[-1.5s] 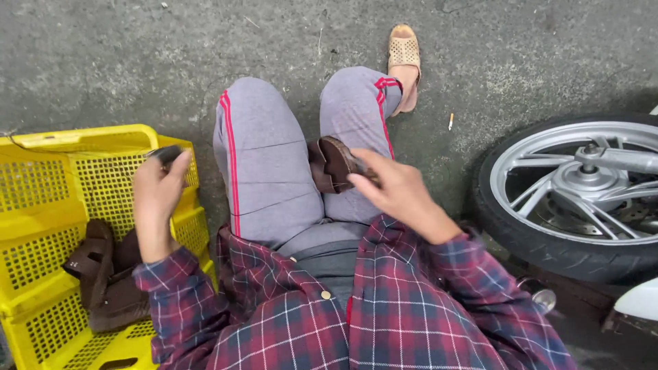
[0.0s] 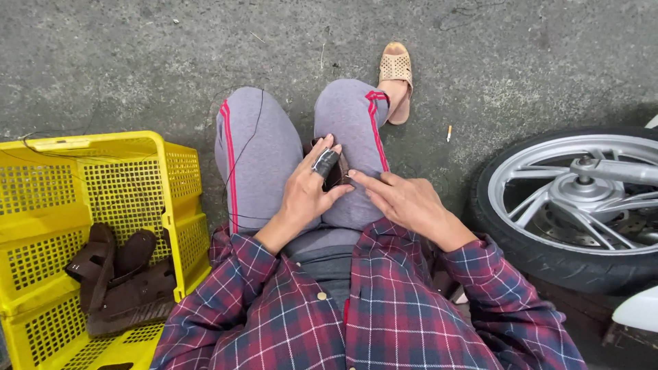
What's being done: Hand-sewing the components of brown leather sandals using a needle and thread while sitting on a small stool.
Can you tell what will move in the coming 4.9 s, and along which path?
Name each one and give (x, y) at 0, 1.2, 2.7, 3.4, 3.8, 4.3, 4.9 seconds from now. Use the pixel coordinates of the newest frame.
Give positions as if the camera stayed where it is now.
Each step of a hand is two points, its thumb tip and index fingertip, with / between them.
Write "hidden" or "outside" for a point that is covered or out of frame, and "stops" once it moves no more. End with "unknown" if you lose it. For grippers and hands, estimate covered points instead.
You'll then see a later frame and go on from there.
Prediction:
sewing awl with brown handle: (368, 181) (366, 174) (368, 180) (384, 189) (382, 202) (368, 192) (371, 184)
long black thread: (241, 154) (241, 154) (238, 163) (238, 162) (233, 161) (234, 162) (229, 169)
left hand: (352, 189)/(339, 147) (353, 184)/(343, 142) (339, 185)/(338, 175) (337, 191)/(338, 190) (351, 190)/(349, 200) (338, 181)/(343, 186) (338, 183)/(332, 161)
right hand: (371, 192)/(352, 176) (381, 186)/(349, 168) (378, 188)/(351, 173) (364, 188)/(361, 183) (364, 203)/(362, 194) (366, 199)/(361, 191) (643, 121)/(639, 81)

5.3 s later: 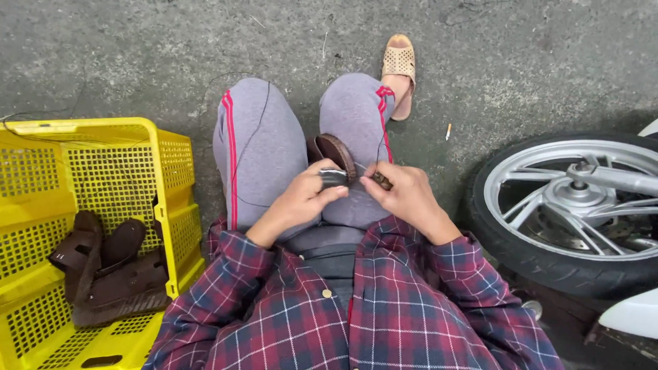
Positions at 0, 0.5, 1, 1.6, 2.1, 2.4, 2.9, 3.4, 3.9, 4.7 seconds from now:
brown leather sandal: (333, 157) (330, 158) (330, 158) (330, 158) (334, 163) (335, 163) (335, 167) (339, 177) stops
sewing awl with brown handle: (378, 179) (376, 171) (410, 173) (382, 177) (383, 174) (383, 176) (380, 176) (385, 203) (383, 201) (419, 223)
long black thread: (239, 161) (270, 120) (270, 134) (266, 169) (225, 154) (225, 154) (225, 154) (225, 154) (271, 187) (275, 190)
left hand: (346, 190)/(338, 194) (340, 61)/(346, 91) (282, 178)/(295, 187) (129, 162)/(118, 153) (344, 162)/(328, 154) (349, 162)/(326, 154) (355, 167)/(338, 152) (354, 187)/(335, 189) (349, 226)/(347, 224) (344, 190)/(341, 185)
right hand: (366, 182)/(368, 178) (357, 180)/(355, 176) (400, 175)/(383, 164) (380, 189)/(361, 168) (382, 183)/(356, 168) (397, 183)/(361, 165) (379, 185)/(356, 171) (382, 211)/(364, 196) (381, 207)/(363, 193) (425, 229)/(398, 213)

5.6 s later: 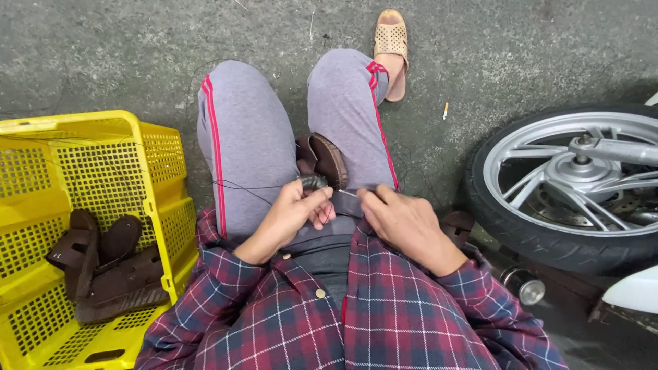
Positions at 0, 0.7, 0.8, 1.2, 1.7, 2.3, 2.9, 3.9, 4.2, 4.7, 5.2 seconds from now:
sewing awl with brown handle: (363, 198) (400, 191) (375, 195) (371, 182) (367, 175) (382, 182) (379, 178) (373, 184) (375, 198) (373, 190) (411, 203)
long black thread: (247, 188) (253, 227) (252, 226) (286, 201) (310, 129) (263, 183) (243, 184) (243, 184) (242, 202) (250, 197) (241, 196)
left hand: (333, 191)/(335, 199) (334, 189)/(326, 190) (335, 189)/(322, 197) (285, 133)/(294, 144) (312, 55)/(318, 71) (116, 156)/(116, 163) (345, 188)/(336, 144) (331, 199)/(322, 195) (327, 222)/(319, 222) (337, 199)/(336, 196) (320, 182)/(319, 182)
right hand: (365, 208)/(360, 196) (393, 188)/(396, 160) (357, 195)/(356, 178) (352, 194)/(351, 191) (346, 186)/(349, 187) (377, 195)/(358, 172) (378, 186)/(350, 174) (374, 193)/(353, 180) (370, 207)/(357, 194) (378, 203)/(352, 185) (414, 214)/(389, 191)

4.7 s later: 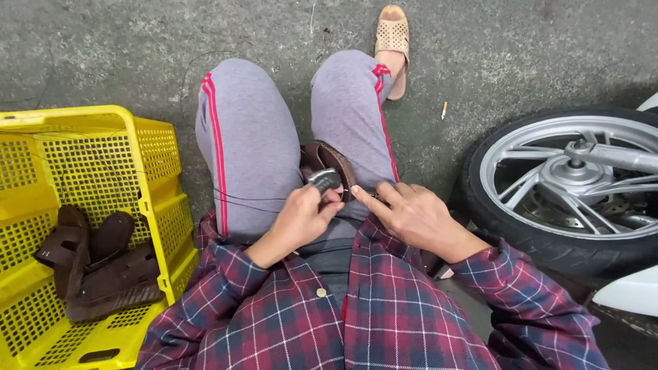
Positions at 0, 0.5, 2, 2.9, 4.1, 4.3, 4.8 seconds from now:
sewing awl with brown handle: (376, 195) (415, 209) (451, 172) (372, 182) (382, 188) stops
long black thread: (252, 201) (245, 202) (253, 172) (250, 141) (292, 184) (241, 176) (241, 176)
left hand: (339, 202)/(339, 199) (324, 186)/(322, 186) (329, 193)/(335, 182) (316, 67)/(313, 94) (274, 170)/(268, 157) (337, 179)/(331, 177) (347, 174)/(327, 169)
right hand: (381, 208)/(355, 190) (418, 220)/(393, 197) (438, 163)/(433, 139) (354, 196)/(352, 195) (381, 201)/(357, 186) (386, 198)/(358, 185) (391, 202)/(361, 187)

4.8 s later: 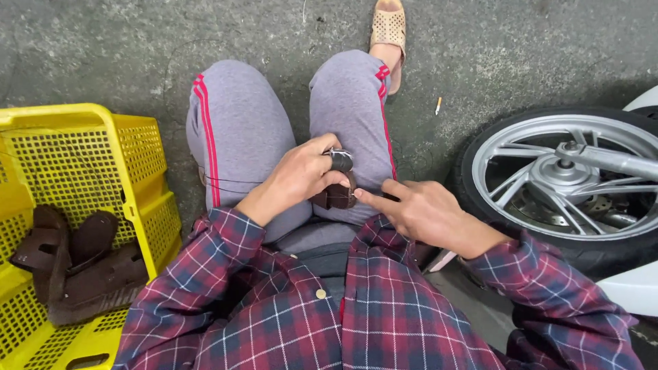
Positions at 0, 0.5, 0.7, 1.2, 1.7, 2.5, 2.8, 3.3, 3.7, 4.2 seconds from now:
sewing awl with brown handle: (385, 196) (377, 194) (378, 196) (380, 198) (423, 210) (371, 226) (365, 212) (626, 152) (374, 188) (374, 179)
long black thread: (231, 184) (231, 184) (243, 189) (248, 200) (245, 205) (255, 198) (254, 195) (248, 188) (243, 178) (241, 149)
left hand: (345, 179)/(325, 174) (334, 203)/(317, 206) (339, 216)/(336, 214) (340, 213)/(337, 211) (337, 186)/(335, 176) (346, 212)/(346, 220) (336, 205)/(338, 210) (337, 210)/(336, 187) (335, 210)/(309, 221) (310, 60)/(317, 96)
right hand: (391, 210)/(360, 195) (374, 205)/(356, 195) (380, 203)/(357, 193) (381, 209)/(354, 193) (427, 223)/(396, 194) (361, 231)/(361, 229) (367, 220)/(366, 213) (605, 114)/(585, 104) (366, 193)/(365, 185) (354, 198)/(356, 195)

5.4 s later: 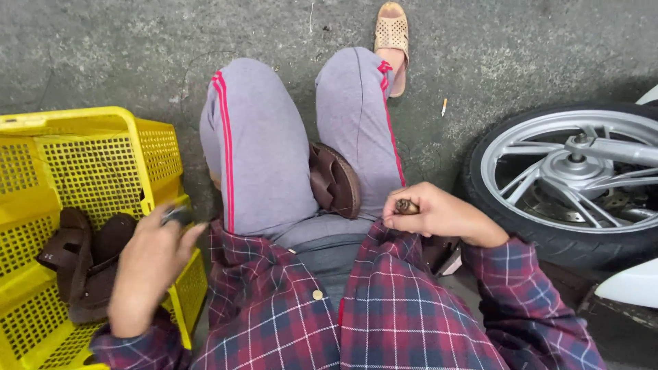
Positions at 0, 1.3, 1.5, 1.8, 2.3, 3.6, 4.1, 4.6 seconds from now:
sewing awl with brown handle: (404, 207) (384, 211) (386, 209) (385, 208) (377, 206) (380, 209) (424, 222) (390, 220)
long black thread: (278, 221) (251, 193) (251, 193) (251, 193) (251, 193) (254, 218) (254, 220) (258, 210)
left hand: (213, 227)/(190, 232) (349, 223)/(344, 188) (351, 218)/(350, 183) (353, 215)/(349, 188) (351, 215)/(349, 181) (341, 213)/(336, 212) (348, 202)/(348, 194) (333, 220)/(323, 222)
right hand: (383, 223)/(387, 226) (382, 222)/(357, 207) (389, 220)/(361, 205) (391, 219)/(361, 204) (375, 214)/(354, 202) (382, 220)/(358, 205) (428, 238)/(396, 213) (369, 225)/(367, 216)

